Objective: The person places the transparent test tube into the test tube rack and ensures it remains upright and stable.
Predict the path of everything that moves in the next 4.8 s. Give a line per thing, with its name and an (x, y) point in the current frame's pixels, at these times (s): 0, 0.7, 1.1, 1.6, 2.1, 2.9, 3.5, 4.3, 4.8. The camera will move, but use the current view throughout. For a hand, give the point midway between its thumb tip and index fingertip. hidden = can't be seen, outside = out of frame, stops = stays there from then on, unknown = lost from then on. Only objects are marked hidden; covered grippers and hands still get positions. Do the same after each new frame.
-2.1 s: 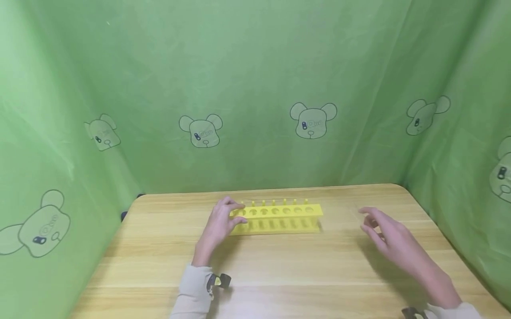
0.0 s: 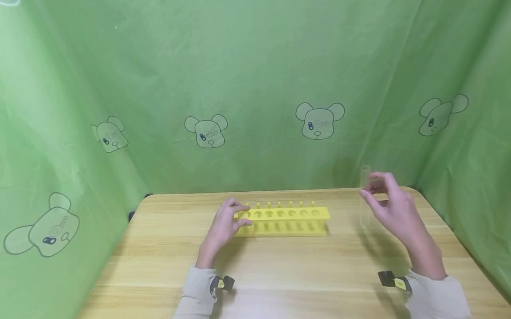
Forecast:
transparent test tube: (365, 198) (364, 189) (362, 188) (359, 187) (350, 188) (340, 189) (336, 190) (331, 191) (328, 191)
right hand: (376, 185) (377, 177) (375, 177) (372, 175) (363, 175) (355, 177) (350, 178) (344, 179) (341, 179)

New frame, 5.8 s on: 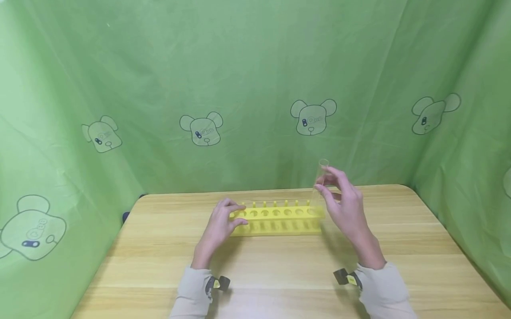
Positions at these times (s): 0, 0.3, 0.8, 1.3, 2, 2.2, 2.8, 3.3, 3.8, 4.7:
transparent test tube: (318, 188) (316, 188) (315, 187) (313, 187) (309, 185) (309, 185) (306, 185) (304, 185) (301, 185) (296, 185)
right hand: (331, 177) (330, 177) (328, 178) (325, 177) (323, 176) (322, 176) (319, 177) (316, 176) (314, 177) (308, 176)

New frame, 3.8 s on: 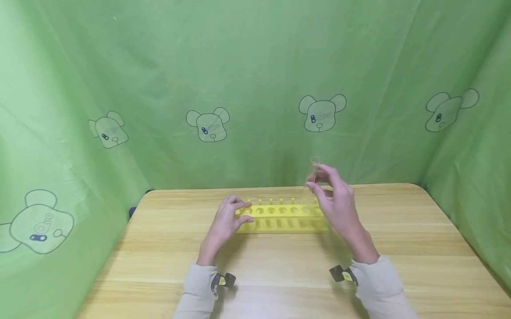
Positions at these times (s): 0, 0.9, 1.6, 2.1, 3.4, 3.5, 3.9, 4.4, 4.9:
transparent test tube: (309, 183) (304, 183) (300, 184) (298, 183) (291, 182) (291, 182) (289, 183) stops
right hand: (322, 175) (317, 175) (313, 174) (311, 174) (304, 173) (304, 174) (302, 174) stops

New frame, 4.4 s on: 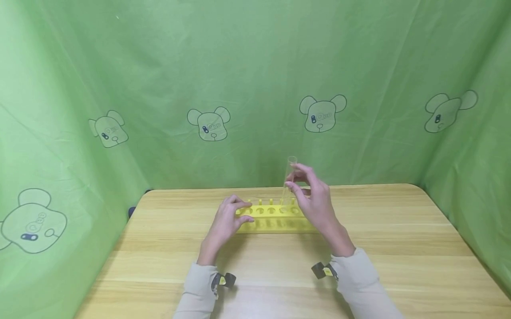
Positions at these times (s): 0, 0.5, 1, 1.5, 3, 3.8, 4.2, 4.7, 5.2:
transparent test tube: (288, 183) (288, 185) (288, 187) (287, 188) (285, 193) (285, 195) (284, 197) stops
right hand: (301, 174) (301, 176) (300, 178) (299, 179) (297, 184) (297, 185) (296, 187) stops

